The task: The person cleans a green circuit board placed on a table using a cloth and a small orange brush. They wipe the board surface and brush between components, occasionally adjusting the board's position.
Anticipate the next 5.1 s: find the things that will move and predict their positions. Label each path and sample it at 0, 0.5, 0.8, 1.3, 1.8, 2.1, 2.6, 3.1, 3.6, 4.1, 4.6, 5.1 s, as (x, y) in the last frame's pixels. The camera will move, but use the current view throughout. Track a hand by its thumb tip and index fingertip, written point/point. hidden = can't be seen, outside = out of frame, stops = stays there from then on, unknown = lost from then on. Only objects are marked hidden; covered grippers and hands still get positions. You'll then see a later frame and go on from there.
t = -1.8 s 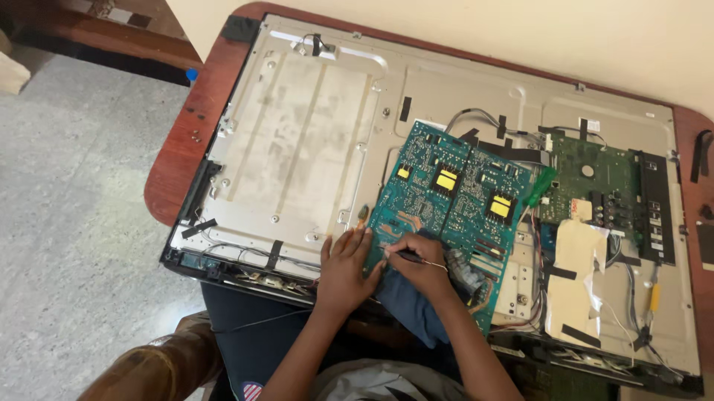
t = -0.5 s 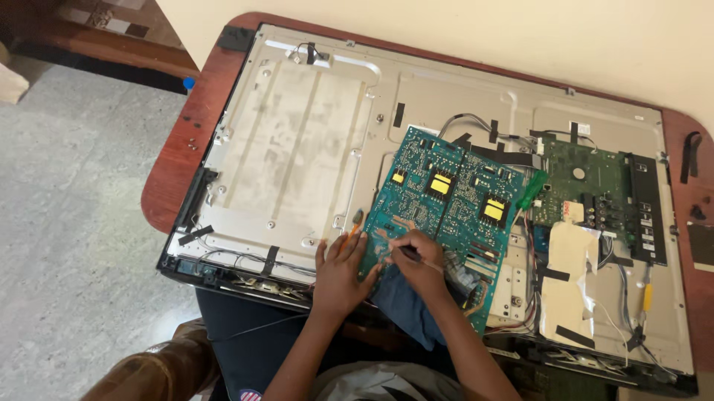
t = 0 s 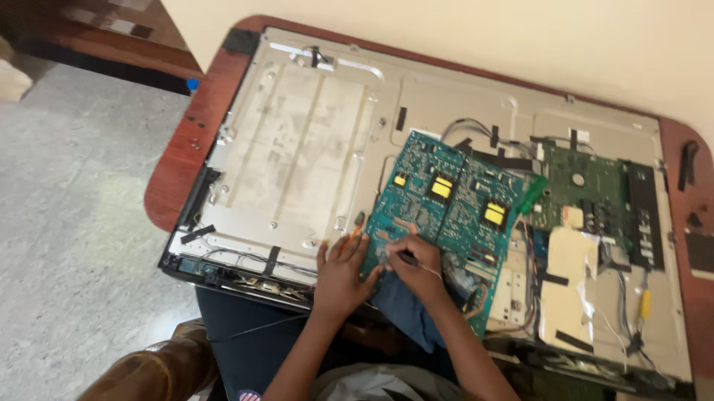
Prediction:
dark blue cloth: (416, 304) (416, 304) (416, 304) (416, 304) (416, 304) (416, 304) (416, 304) (416, 304) (416, 304) (416, 304) (421, 290) (438, 281)
right hand: (392, 249)/(394, 249) (394, 252)/(390, 247) (393, 264)/(395, 260) (396, 256)/(398, 251) (393, 260)/(393, 253) (393, 255)/(397, 248) (394, 255)/(401, 253) (397, 252)/(402, 249) (395, 253)/(399, 251) (395, 249)/(400, 250) stops

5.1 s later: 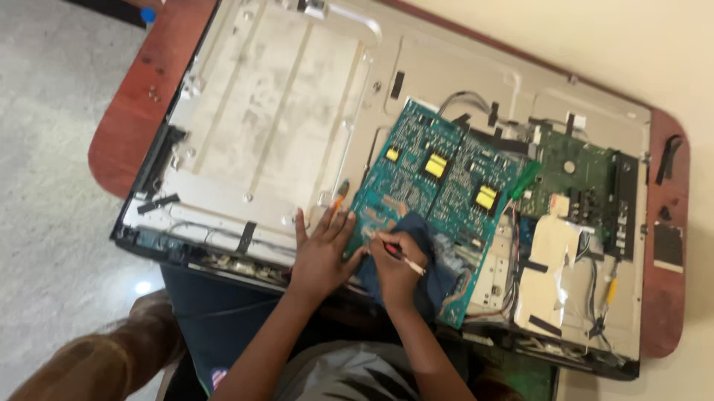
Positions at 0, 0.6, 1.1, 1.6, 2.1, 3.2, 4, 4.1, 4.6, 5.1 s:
small red and silver scraping tool: (395, 253) (402, 250) (420, 275) (380, 277) (359, 274) (350, 246) (348, 232) (348, 230) (341, 233) (363, 258)
left hand: (361, 250)/(350, 213) (365, 252)/(353, 214) (339, 241)/(341, 215) (361, 265)/(368, 248) (362, 271)/(374, 254) (366, 249)/(375, 239) (360, 241)/(373, 232) (357, 242)/(373, 233) (357, 243)/(369, 234) (378, 249)/(380, 241)
right hand: (376, 236)/(381, 237) (379, 241)/(380, 241) (403, 264)/(401, 252) (370, 279)/(380, 263) (389, 284)/(384, 252) (397, 211)/(406, 189) stops

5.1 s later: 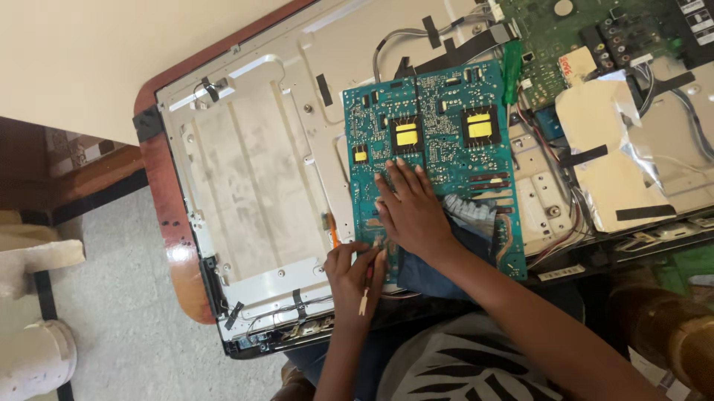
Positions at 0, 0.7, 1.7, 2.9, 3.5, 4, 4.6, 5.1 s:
small red and silver scraping tool: (369, 277) (384, 284) (375, 275) (382, 285) (384, 272) (326, 331) (333, 334) (338, 333)
orange toothbrush: (335, 238) (335, 238) (335, 238) (335, 238) (335, 238) (335, 238) (412, 213) (420, 221)
left hand: (382, 257)/(377, 251) (388, 260)/(385, 249) (386, 259)/(386, 253) (391, 254)/(391, 248) (392, 253)/(392, 249) (308, 303)/(315, 281) (321, 316)/(325, 291) (330, 309)/(332, 290)
right hand: (382, 204)/(381, 175) (381, 204)/(380, 177) (384, 203)/(383, 176) (387, 199)/(387, 171) (385, 199)/(385, 171) (368, 240)/(354, 222) (434, 240)/(405, 218) (453, 252)/(417, 229)

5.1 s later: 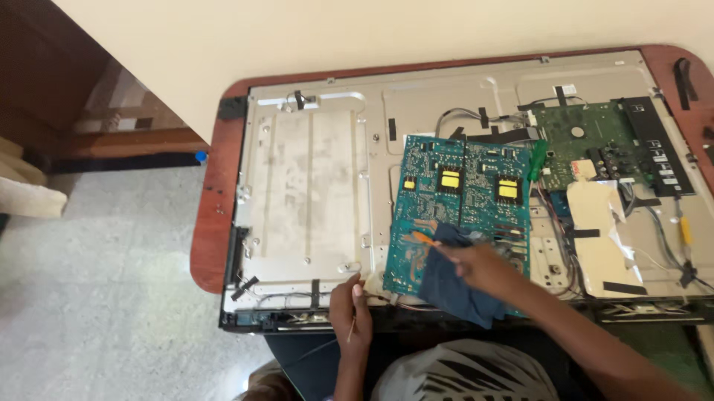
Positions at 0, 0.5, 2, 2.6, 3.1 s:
small red and silver scraping tool: (355, 314) (360, 311) (402, 289) (411, 285) (392, 279)
orange toothbrush: (440, 247) (427, 268) (459, 211) (472, 213) (472, 213)
left hand: (358, 287)/(359, 276) (364, 287)/(364, 278) (414, 277)/(406, 273) (415, 271)/(413, 267) (405, 266)/(402, 261)
right hand: (462, 279)/(436, 253) (465, 294)/(429, 266) (471, 234)/(459, 211) (446, 235)/(444, 218) (447, 234)/(447, 218)

